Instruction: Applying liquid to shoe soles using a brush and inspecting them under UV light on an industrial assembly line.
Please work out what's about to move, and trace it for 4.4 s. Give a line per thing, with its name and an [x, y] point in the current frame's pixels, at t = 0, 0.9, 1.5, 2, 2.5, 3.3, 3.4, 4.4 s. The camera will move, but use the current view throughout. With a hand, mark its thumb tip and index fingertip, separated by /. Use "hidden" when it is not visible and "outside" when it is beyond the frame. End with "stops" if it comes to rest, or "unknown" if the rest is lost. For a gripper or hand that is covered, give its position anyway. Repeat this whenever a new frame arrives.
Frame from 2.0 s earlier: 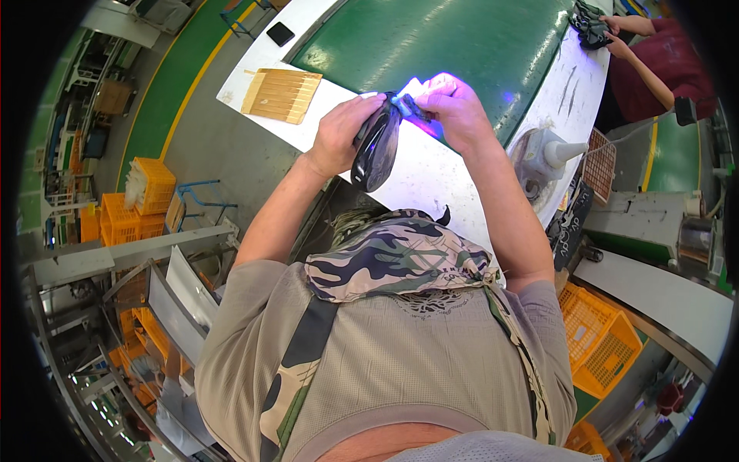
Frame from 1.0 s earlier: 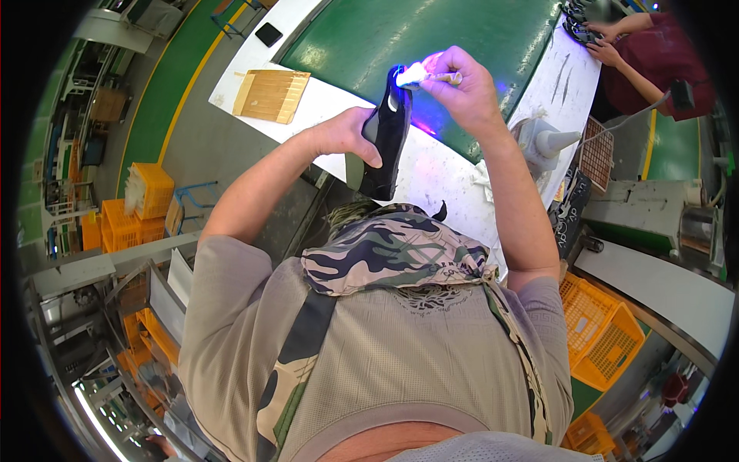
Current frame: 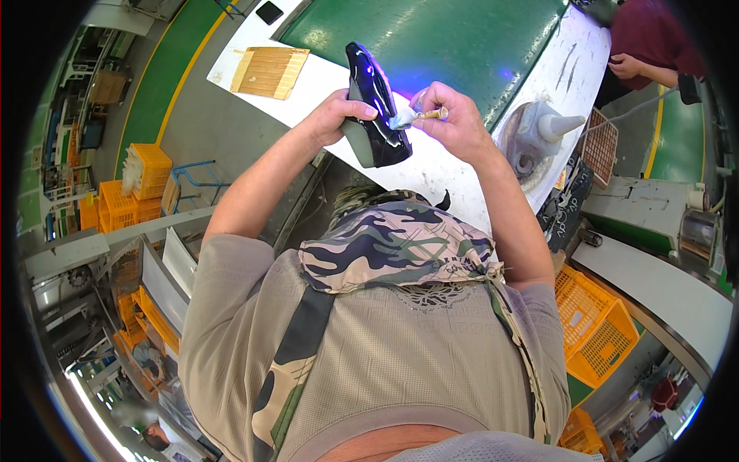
small applicator brush: [416, 117] [419, 117] [332, 122] [303, 155] [317, 160] [321, 165] [323, 163] [366, 152]
glossy black shoe: [374, 107] [347, 126] [243, 164] [149, 340] [196, 358] [196, 342] stops
glossy black shoe: hidden hidden [229, 389] [229, 389] [229, 389] [246, 388] [237, 376] [228, 362]
left hand: [374, 114]/[386, 101] [337, 130]/[347, 110] [255, 180]/[230, 159] [170, 314]/[170, 317] [200, 350]/[207, 358] [237, 371]/[236, 377] [240, 371]/[238, 380] [160, 314]/[151, 317]
right hand: [417, 124]/[431, 114] [417, 121]/[429, 113] [331, 123]/[335, 113] [301, 152]/[303, 146] [313, 157]/[316, 151] [323, 160]/[326, 154] [320, 165]/[324, 158] [367, 150]/[373, 146]

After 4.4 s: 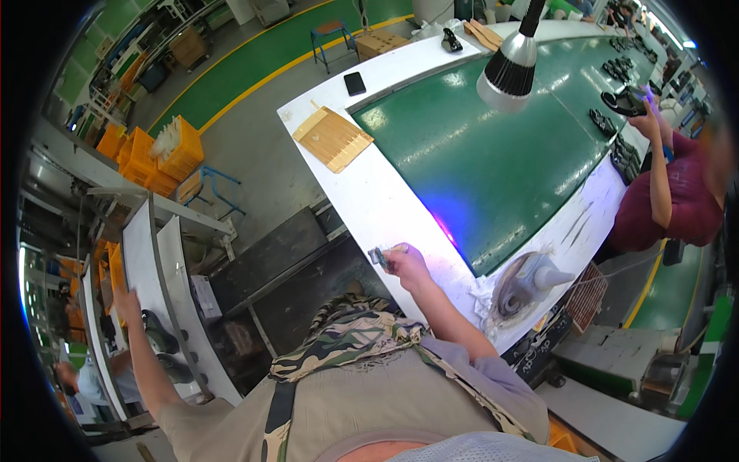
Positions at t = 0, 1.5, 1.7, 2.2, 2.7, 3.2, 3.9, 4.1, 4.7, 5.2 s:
small applicator brush: [385, 254] [451, 304] [451, 304] stops
left hand: [132, 288]/[122, 285] [357, 240]/[349, 239] stops
right hand: [386, 253]/[392, 251] [463, 303]/[456, 298] [461, 302]/[456, 299] stops

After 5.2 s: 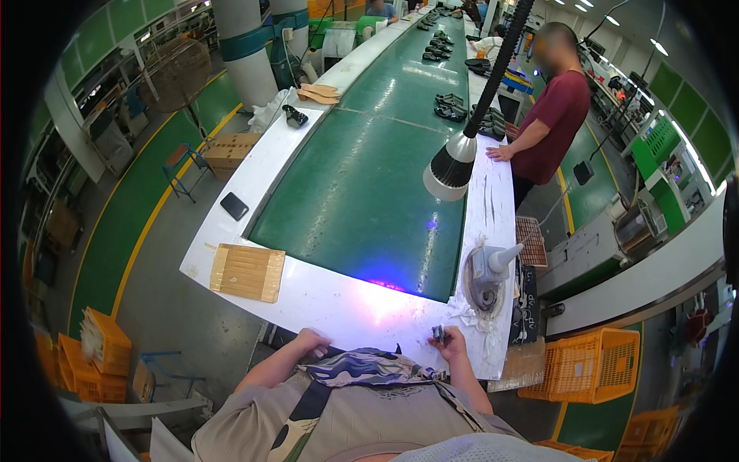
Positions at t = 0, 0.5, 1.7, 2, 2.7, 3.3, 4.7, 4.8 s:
small applicator brush: [439, 335] [439, 334] [439, 335] [439, 334] [439, 336] [452, 337] [488, 300] [487, 301]
glossy black shoe with strap: hidden hidden hidden [423, 235] [423, 235] [423, 235] [383, 228] [383, 231]
left hand: [330, 342]/[326, 345] [331, 342]/[326, 346] [329, 342]/[325, 346] [330, 342]/[325, 346] [329, 343]/[325, 347] [382, 294]/[383, 301] [382, 224]/[375, 225] [380, 229]/[376, 230]
right hand: [447, 328]/[443, 328] [446, 329]/[446, 329] [447, 328]/[443, 330] [446, 329]/[443, 329] [446, 329]/[442, 330] [460, 330]/[461, 334] [492, 305]/[492, 299] [491, 305]/[491, 300]

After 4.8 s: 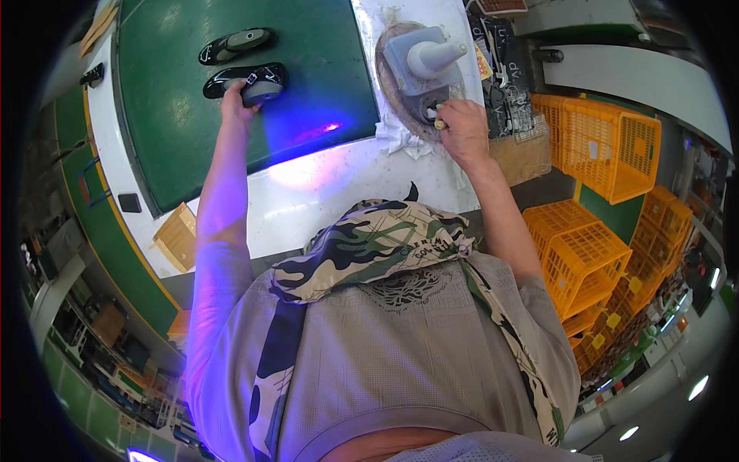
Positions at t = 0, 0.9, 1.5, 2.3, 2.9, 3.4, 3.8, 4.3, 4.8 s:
small applicator brush: [436, 118] [460, 116] [249, 210] [221, 297] [232, 254] [281, 255] [313, 258] [294, 263] [278, 294]
glossy black shoe with strap: [246, 83] [272, 149] [263, 322] [242, 294] [273, 292] [285, 291] [285, 288] [278, 322] [275, 362]
left hand: [246, 78]/[245, 79] [292, 153]/[279, 121] [255, 273]/[230, 287] [254, 278]/[227, 273] [287, 293]/[269, 252] [286, 286]/[279, 248] [280, 278]/[272, 253] [270, 314]/[257, 291] [284, 340]/[263, 338]
right hand: [446, 123]/[442, 117] [459, 117]/[464, 114] [251, 216]/[256, 200] [227, 303]/[221, 288] [241, 257]/[240, 251] [289, 259]/[288, 247] [322, 260]/[318, 246] [297, 267]/[292, 253] [279, 298]/[273, 289]

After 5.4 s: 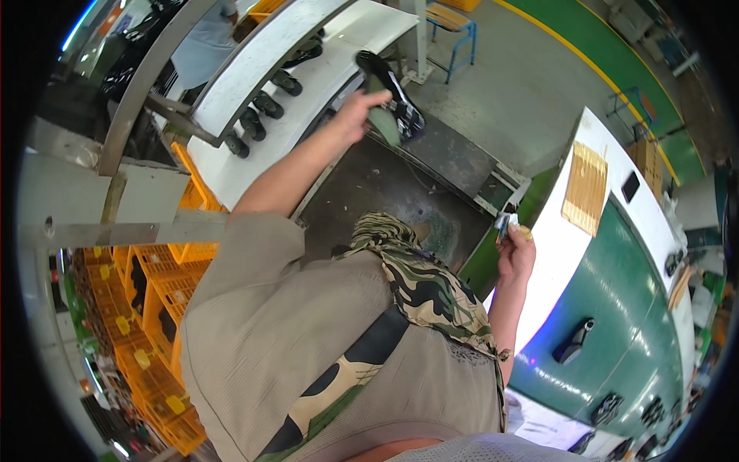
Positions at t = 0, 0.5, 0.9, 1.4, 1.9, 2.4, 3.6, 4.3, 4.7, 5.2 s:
small applicator brush: [512, 226] [512, 227] [513, 222] [531, 301] [507, 371] [479, 382] [588, 358] [587, 383] [583, 376] [565, 351]
glossy black shoe with strap: [389, 98] [232, 69] [228, 91] [259, 96] stops
glossy black shoe with strap: [574, 341] [574, 341] [574, 341] [574, 341] [574, 341] [577, 320] [598, 382] [574, 382] [570, 386] [570, 376]
left hand: [389, 95]/[391, 95] [237, 61]/[237, 67] [229, 99]/[223, 99] [420, 80]/[412, 62] [572, 303]/[565, 288] [568, 320]/[564, 309] [579, 332]/[596, 338] [540, 333]/[560, 338] [536, 343]/[550, 341] [545, 330]/[550, 323]
right hand: [511, 226]/[516, 225] [513, 228]/[516, 228] [512, 223]/[518, 221] [537, 302]/[536, 307] [510, 373]/[507, 374] [483, 384]/[479, 386] [588, 358]/[589, 362] [585, 381]/[585, 387] [579, 376]/[581, 384] [561, 351]/[565, 357]

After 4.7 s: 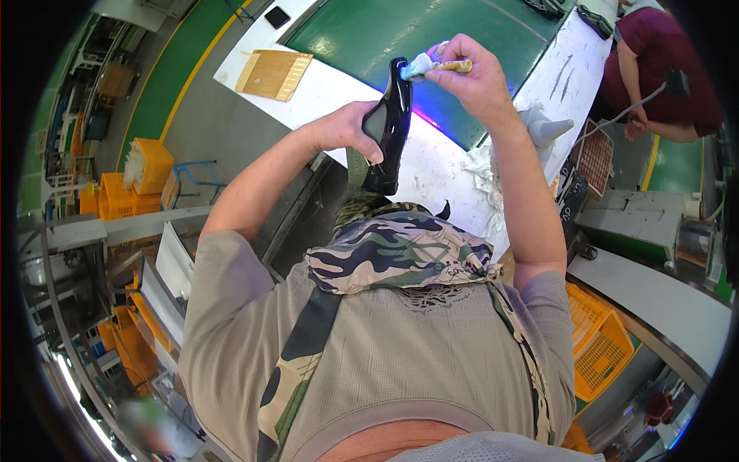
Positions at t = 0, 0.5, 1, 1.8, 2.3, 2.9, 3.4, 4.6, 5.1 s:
small applicator brush: [432, 67] [388, 112] [349, 140] [268, 149] [246, 151] [297, 127] [273, 138] [288, 154] [311, 155]
glossy black shoe with strap: [386, 127] [353, 141] [259, 159] [170, 225] [149, 270] [179, 357] [131, 327] hidden hidden
left hand: [379, 160]/[394, 126] [356, 154]/[369, 132] [290, 155]/[300, 133] [232, 198]/[212, 187] [188, 241]/[172, 245] [187, 351]/[186, 366] [154, 318]/[137, 328] unknown
right hand: [432, 74]/[447, 67] [388, 119]/[400, 108] [350, 146]/[359, 131] [268, 152]/[271, 143] [246, 153]/[247, 146] [295, 125]/[298, 121] [271, 135]/[272, 133] [286, 154]/[288, 150] [310, 152]/[310, 149]

